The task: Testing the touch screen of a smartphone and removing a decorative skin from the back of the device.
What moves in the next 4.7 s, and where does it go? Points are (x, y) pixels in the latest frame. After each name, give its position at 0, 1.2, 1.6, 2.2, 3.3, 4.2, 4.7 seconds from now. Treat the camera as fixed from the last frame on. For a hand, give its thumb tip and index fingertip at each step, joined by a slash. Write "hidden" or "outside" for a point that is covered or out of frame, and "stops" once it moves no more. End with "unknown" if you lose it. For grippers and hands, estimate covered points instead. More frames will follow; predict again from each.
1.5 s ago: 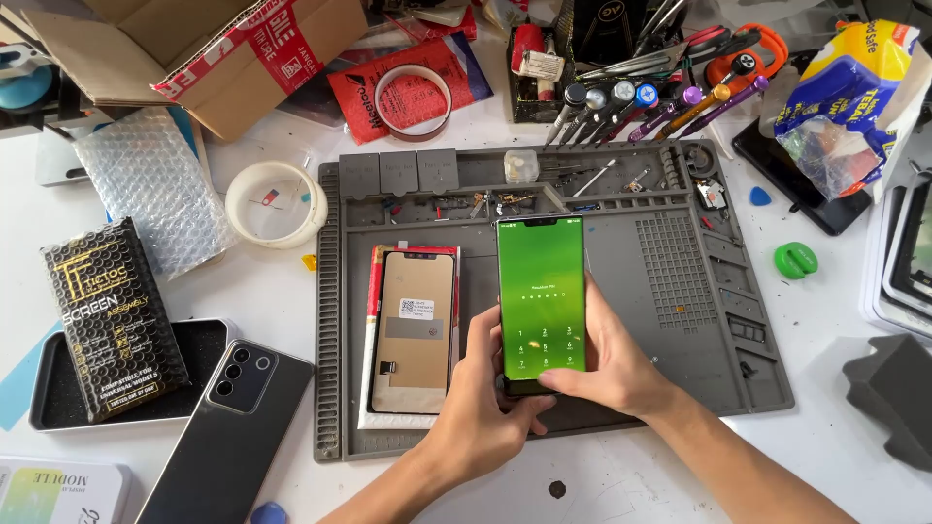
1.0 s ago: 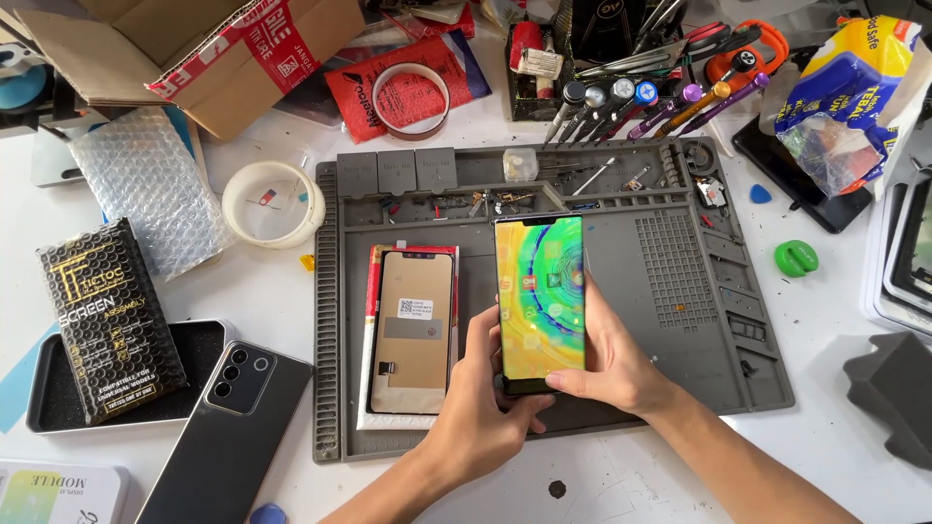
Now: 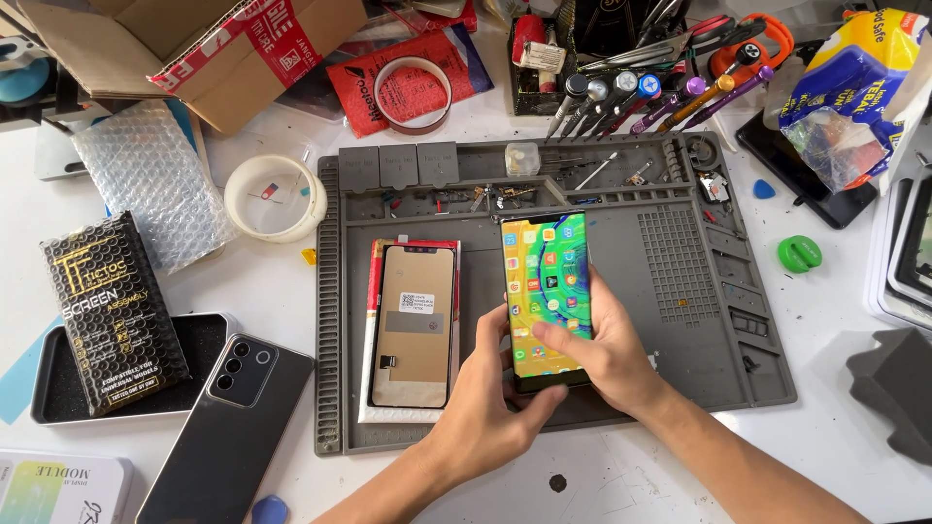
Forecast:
blue-silver smartphone with round camera: (548, 301) (567, 281) (574, 283) (575, 287) (591, 287) (582, 282) (564, 313)
left hand: (559, 389)/(528, 313) (574, 384)/(508, 285) (570, 388)/(519, 290) (563, 384)/(520, 297) (583, 406)/(530, 302) (586, 327)/(540, 246) (574, 344)/(560, 272)
right hand: (533, 327)/(535, 266) (608, 293)/(534, 267) (617, 282)/(547, 256) (617, 279)/(544, 260) (633, 282)/(555, 260) (625, 279)/(543, 251) (565, 329)/(568, 239)

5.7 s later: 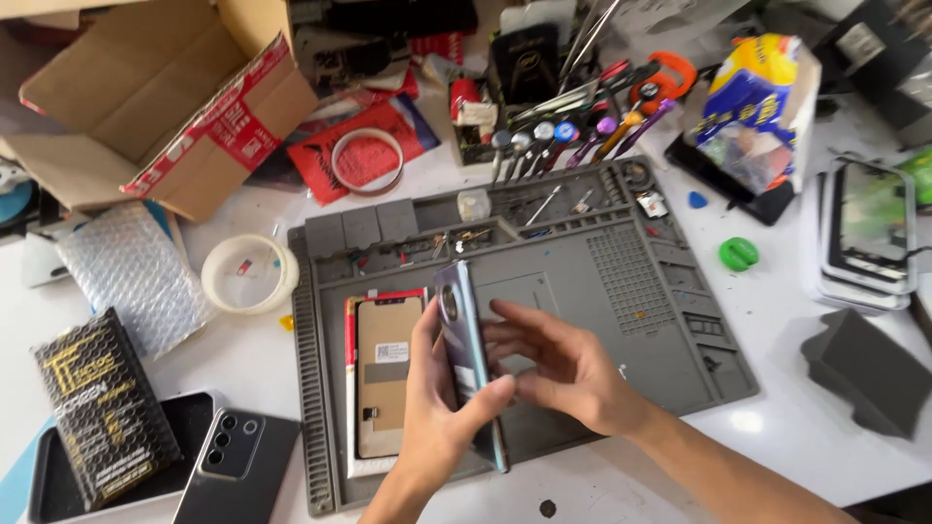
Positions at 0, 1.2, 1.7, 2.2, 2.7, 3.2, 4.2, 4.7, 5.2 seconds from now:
blue-silver smartphone with round camera: (472, 361) (492, 379) (506, 383) (502, 386) (499, 385) (504, 384) (468, 367) (479, 379) (464, 376)
thin metal stencil sheet: hidden hidden hidden outside outside (542, 12) (574, 302) (623, 235) (628, 333)
left hand: (504, 383)/(450, 297) (498, 372)/(505, 317) (516, 381)/(504, 325) (514, 391)/(504, 326) (512, 383)/(500, 324) (523, 391)/(499, 324) (501, 371)/(470, 334) (492, 389)/(471, 348) (415, 374)/(439, 365)
right hand: (515, 381)/(496, 307) outside (554, 70)/(554, 22) outside outside (558, 56)/(574, 18) (584, 313)/(585, 257) (579, 288)/(570, 281) (576, 376)/(570, 371)

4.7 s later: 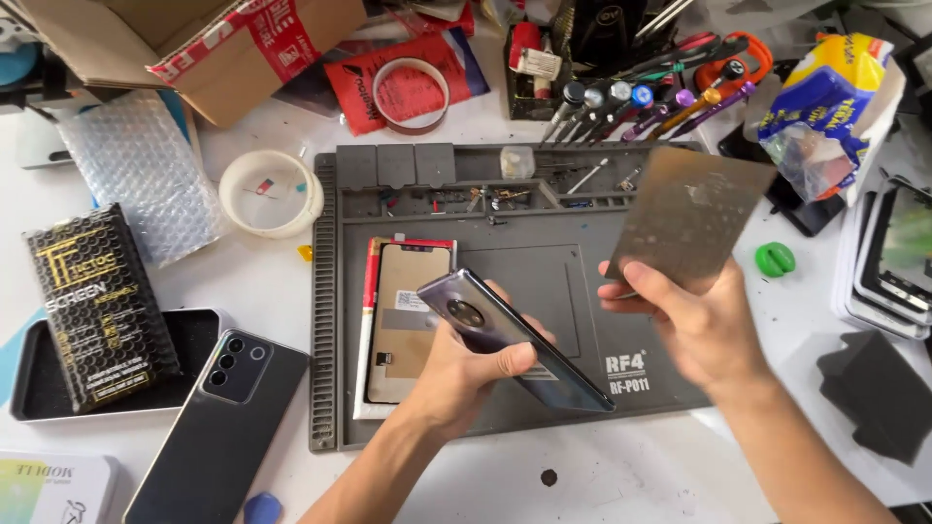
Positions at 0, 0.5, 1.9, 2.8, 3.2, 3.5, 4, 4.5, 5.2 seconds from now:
blue-silver smartphone with round camera: (515, 344) (503, 338) (538, 338) (522, 330) (522, 316) (553, 321) (566, 311) (537, 329) (555, 327)
thin metal stencil sheet: (690, 221) (679, 322) (584, 297) (574, 293) (630, 311) (641, 384) (652, 414) (574, 407) (579, 415)
left hand: (533, 355)/(508, 312) (463, 327)/(477, 323) (565, 375)/(530, 264) (505, 341)/(514, 265) (492, 319)/(511, 257) (518, 332)/(525, 310) (524, 321)/(536, 304) (538, 342)/(549, 315) (543, 343)/(552, 313)
right hand: (631, 269)/(620, 260) (618, 356)/(606, 350) (573, 331)/(532, 331) (569, 329)/(526, 318) (572, 338)/(577, 336) (604, 346)/(594, 337) (617, 363)/(604, 334) (567, 351)/(565, 336) (576, 369)/(565, 342)

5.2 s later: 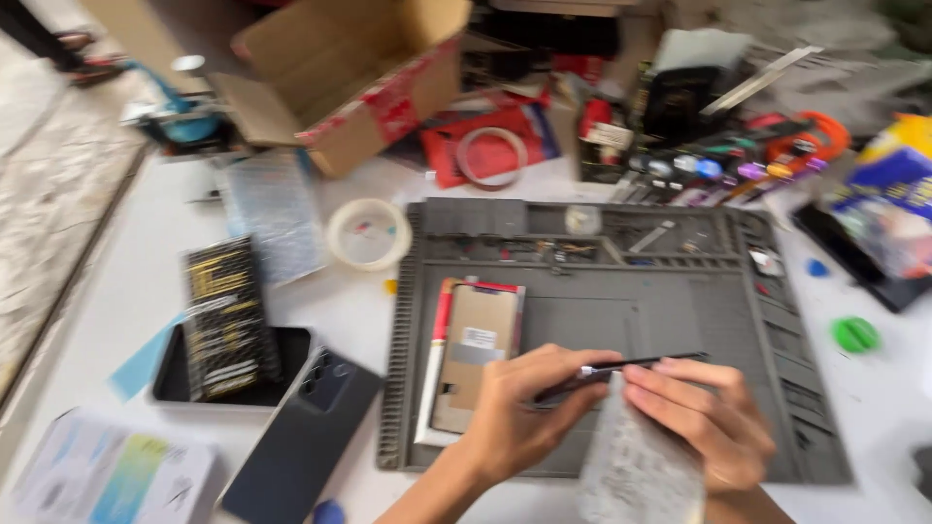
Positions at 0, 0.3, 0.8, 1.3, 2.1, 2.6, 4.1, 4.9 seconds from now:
blue-silver smartphone with round camera: (619, 371) (625, 371) (630, 372) (607, 375) (606, 418) (607, 425) (595, 420) (612, 431)
thin metal stencil sheet: (641, 458) (640, 463) (648, 465) (690, 455) (722, 335) (684, 323) (676, 327) (676, 324)
left hand: (606, 385)/(616, 358) (606, 385)/(616, 360) (607, 387)/(618, 361) (592, 378)/(616, 365) (621, 371)/(609, 359) (614, 368)/(609, 367) (578, 331)/(607, 349) (588, 329)/(606, 345)
right hand: (639, 412)/(629, 386) (631, 394)/(631, 388) (633, 399)/(632, 391) (660, 404)/(632, 380) (634, 372)/(637, 382) (623, 370)/(625, 371) (616, 361)/(600, 347) (797, 224)/(793, 197)

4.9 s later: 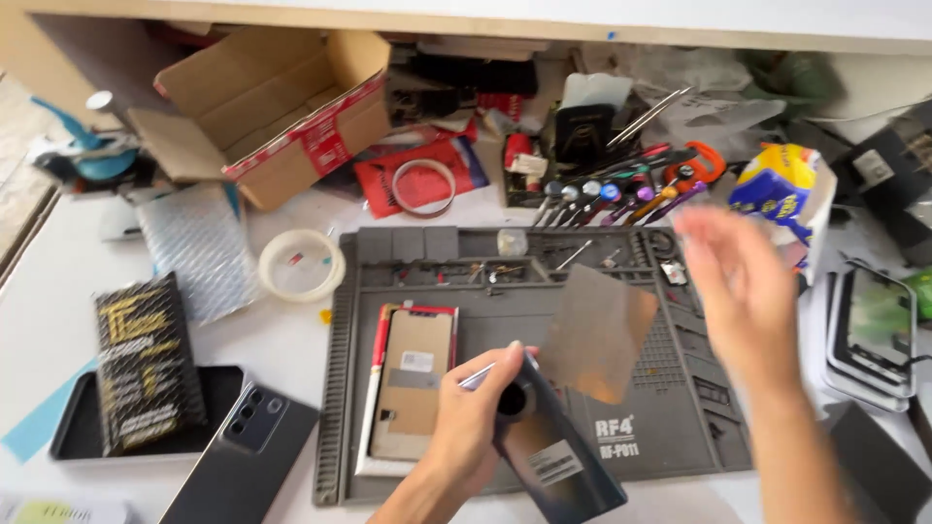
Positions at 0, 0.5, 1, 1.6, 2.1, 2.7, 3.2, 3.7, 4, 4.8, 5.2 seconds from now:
blue-silver smartphone with round camera: (548, 441) (528, 436) (521, 435) (512, 441) (504, 456) (504, 450) (503, 447) (502, 448) (510, 445) (535, 445) (535, 448)
thin metal stencil sheet: (597, 333) (576, 329) (570, 330) (579, 342) (606, 379) (599, 380) (589, 377) (588, 377) (588, 367) (586, 339) (590, 330)
decorative phone skin with black and orange artwork: (596, 92) (589, 90) (606, 162) (631, 261) (607, 298) (608, 301) (601, 300) (608, 309) (581, 294) (567, 286) (558, 276)
left hand: (519, 345)/(538, 359) (505, 345)/(524, 362) (499, 339)/(519, 360) (487, 349)/(509, 363) (513, 372)/(520, 383) (514, 363)/(521, 379) (512, 364)/(515, 378) (514, 366)/(514, 376) (508, 359)/(521, 376) (522, 365)/(530, 367) (521, 362)/(529, 364)
right hand: (686, 238)/(682, 215) (607, 70)/(605, 71) (773, 145)/(762, 137) (643, 313)/(617, 306) (605, 331)/(573, 334) (601, 326)/(564, 333) (597, 323)/(557, 333) (600, 324)/(557, 337) (639, 304)/(591, 320) (605, 330)/(624, 347) (615, 313)/(634, 332)

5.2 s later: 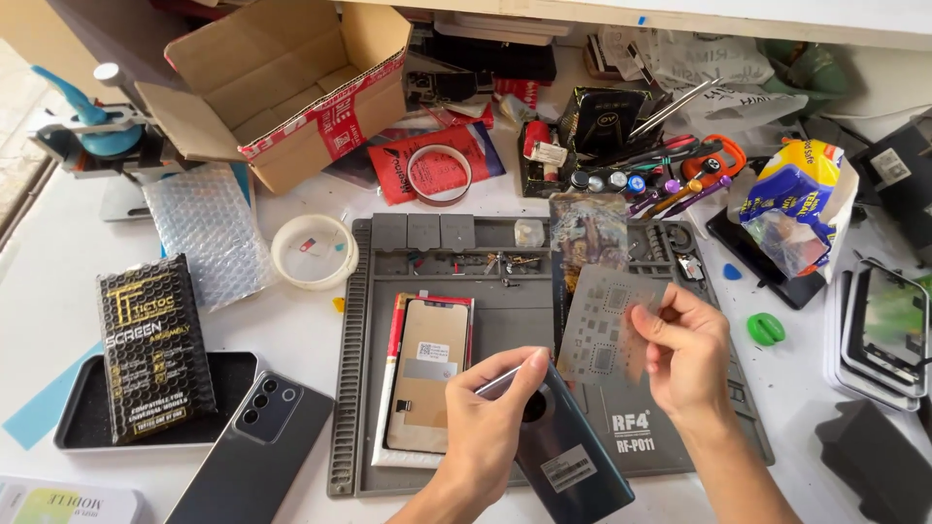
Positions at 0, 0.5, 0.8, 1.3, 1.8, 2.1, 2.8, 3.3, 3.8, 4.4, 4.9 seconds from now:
blue-silver smartphone with round camera: (558, 441) (542, 437) (558, 452) (555, 446) (555, 449) (548, 447) (534, 445) (548, 400) (528, 400) (540, 401) (546, 400)
thin metal stencil sheet: (610, 325) (703, 272) (764, 118) (687, 58) (632, 72) (624, 92) hidden hidden hidden hidden hidden
decorative phone skin with black and orange artwork: (587, 269) (568, 273) (597, 305) (596, 303) (597, 307) (589, 301) (580, 300) (670, 277) (659, 298) (701, 326) (714, 367)
left hand: (544, 355)/(551, 358) (523, 344)/(529, 349) (548, 356)/(551, 371) (550, 357)/(552, 373) (552, 360)/(556, 375) (545, 354)/(549, 372) (533, 348)/(525, 364) (558, 361)/(539, 334) (540, 355)/(503, 383) (570, 370)/(541, 335) (576, 368)/(547, 334)
right hand: (636, 308)/(655, 327) (731, 261)/(745, 274) (807, 112)/(808, 117) (720, 34)/(722, 48) (643, 71)/(656, 67) (651, 99)/(658, 74) (558, 372)/(556, 385) (585, 348)/(577, 342) (608, 344)/(585, 349) (586, 350)/(590, 372) (591, 345)/(584, 372)

